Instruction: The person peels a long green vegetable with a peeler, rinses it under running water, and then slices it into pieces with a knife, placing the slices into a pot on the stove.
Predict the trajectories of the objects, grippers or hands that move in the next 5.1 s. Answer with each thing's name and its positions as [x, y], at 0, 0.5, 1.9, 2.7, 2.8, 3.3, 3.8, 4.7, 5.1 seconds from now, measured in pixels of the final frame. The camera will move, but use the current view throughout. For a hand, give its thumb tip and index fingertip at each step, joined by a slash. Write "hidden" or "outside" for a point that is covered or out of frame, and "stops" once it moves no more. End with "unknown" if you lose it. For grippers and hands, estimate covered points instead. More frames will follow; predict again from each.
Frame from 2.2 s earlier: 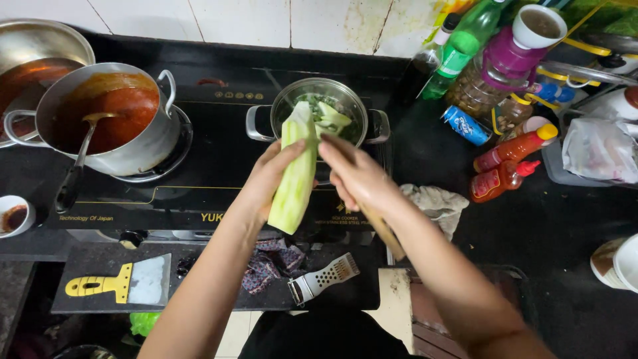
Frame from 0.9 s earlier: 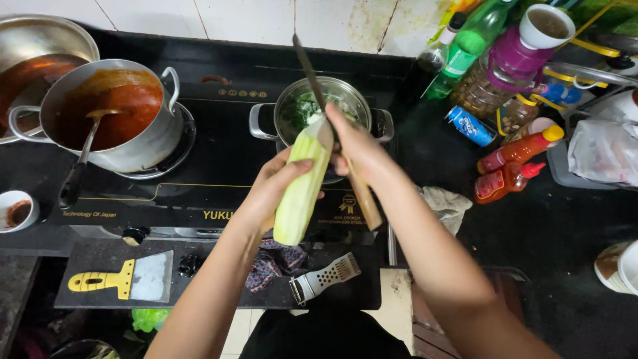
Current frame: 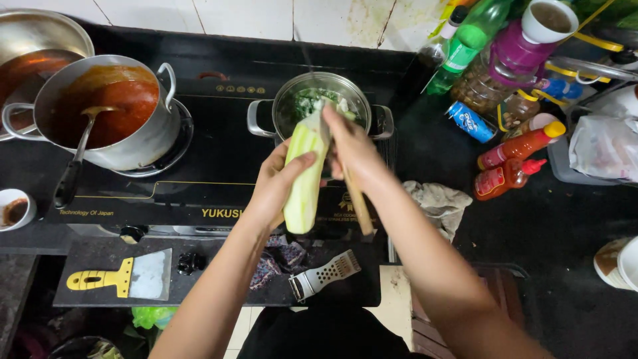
peeled pale green gourd: [305, 174] [298, 162] [298, 154] [300, 159] [297, 159] [306, 171] [275, 168] [321, 226] [300, 358]
wooden-handled knife: [334, 135] [335, 179] [333, 142] [335, 156] [331, 173] [336, 143] [338, 146] [354, 229] [306, 266]
left hand: [311, 155]/[311, 137] [302, 142]/[299, 135] [285, 135]/[305, 138] [287, 137]/[304, 135] [286, 137]/[299, 132] [294, 154]/[309, 148] [250, 150]/[286, 150] [314, 220]/[311, 198] outside/[288, 318]
right hand: [327, 109]/[316, 122] [325, 154]/[320, 144] [326, 117]/[320, 137] [328, 137]/[324, 136] [320, 165]/[327, 141] [319, 119]/[320, 119] [333, 131]/[322, 131] [341, 243]/[336, 183] [304, 277]/[275, 261]

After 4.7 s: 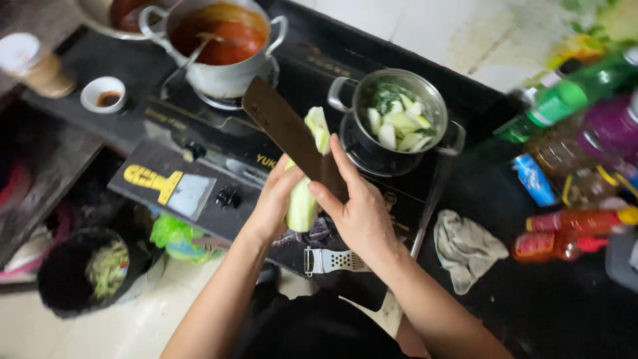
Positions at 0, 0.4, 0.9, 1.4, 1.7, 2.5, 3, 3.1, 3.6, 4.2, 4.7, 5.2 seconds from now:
peeled pale green gourd: [307, 175] [233, 270] outside outside [14, 332] [265, 112] [277, 103] [285, 92] [296, 103] [289, 87] [285, 78] [290, 79]
wooden-handled knife: [329, 184] [272, 194] [34, 314] outside [89, 303] [278, 162] [310, 110] [298, 123] [325, 109] [306, 116] [299, 112] [311, 93]
left hand: [302, 163]/[313, 147] [219, 264]/[242, 236] outside/[40, 358] outside outside/[23, 315] [264, 121]/[265, 90] [277, 91]/[289, 91] [286, 83]/[294, 84] [291, 100]/[302, 84] [287, 104]/[293, 72] [289, 77]/[294, 64] [282, 59]/[299, 68]
right hand: [310, 189]/[334, 136] [263, 199]/[252, 180] outside/[3, 279] outside [39, 283]/[55, 270] [266, 160]/[290, 140] [309, 83]/[309, 96] [290, 95]/[310, 94] [332, 78]/[315, 103] [311, 90]/[306, 101] [301, 88]/[300, 92] [320, 61]/[302, 84]

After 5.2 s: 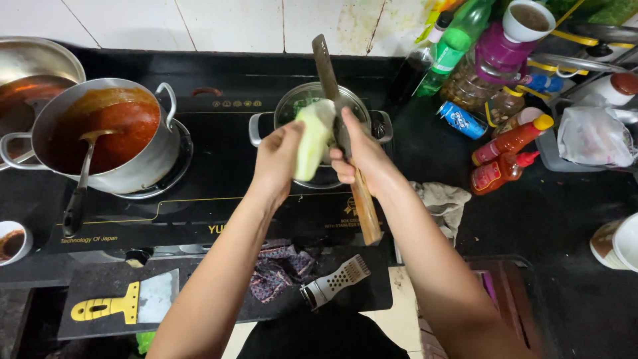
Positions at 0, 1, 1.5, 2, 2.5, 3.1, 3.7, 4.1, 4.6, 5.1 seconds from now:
peeled pale green gourd: [312, 138] [295, 126] [292, 127] [305, 128] [302, 131] [297, 128] [294, 127] [307, 140] [299, 120] [298, 119]
wooden-handled knife: [346, 142] [328, 170] [332, 161] [333, 139] [326, 159] [324, 172] [323, 169] [331, 144] [324, 172] [330, 147]
left hand: [302, 124]/[311, 124] [302, 120]/[304, 123] [289, 112]/[303, 119] [303, 121]/[310, 125] [302, 132]/[304, 130] [300, 132]/[304, 128] [290, 127]/[299, 124] [299, 137]/[305, 131] [298, 126]/[305, 120] [294, 125]/[306, 125]
right hand: [344, 110]/[330, 138] [318, 147]/[313, 144] [325, 130]/[315, 133] [329, 108]/[318, 134] [320, 133]/[313, 137] [317, 157]/[313, 143] [314, 150]/[321, 134] [327, 120]/[313, 139] [314, 156]/[319, 138] [322, 123]/[313, 135]

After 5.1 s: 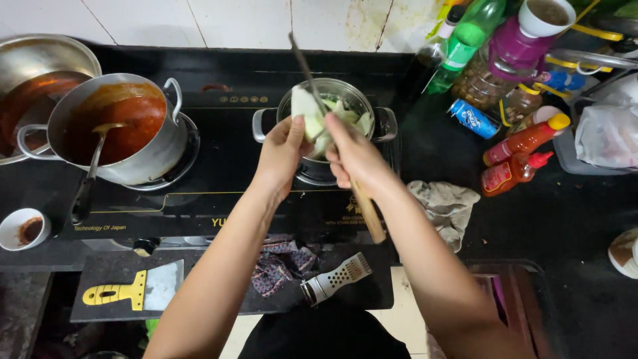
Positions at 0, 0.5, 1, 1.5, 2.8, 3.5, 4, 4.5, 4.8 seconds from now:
peeled pale green gourd: [306, 112] [305, 106] [304, 115] [294, 107] [303, 108] [307, 117] [303, 114] [310, 119] [311, 124]
wooden-handled knife: [338, 140] [330, 162] [334, 148] [328, 166] [321, 152] [334, 139] [315, 149] [323, 140] [324, 136]
left hand: [301, 118]/[314, 117] [303, 120]/[303, 109] [304, 121]/[308, 116] [294, 114]/[292, 106] [302, 118]/[304, 106] [306, 126]/[309, 121] [299, 124]/[301, 117] [312, 132]/[310, 120] [313, 134]/[311, 124]
right hand: [330, 115]/[321, 127] [321, 155]/[327, 132] [324, 124]/[325, 117] [318, 151]/[322, 129] [309, 144]/[320, 118] [329, 116]/[323, 110] [306, 145]/[317, 118] [316, 125]/[320, 126] [318, 114]/[317, 124]

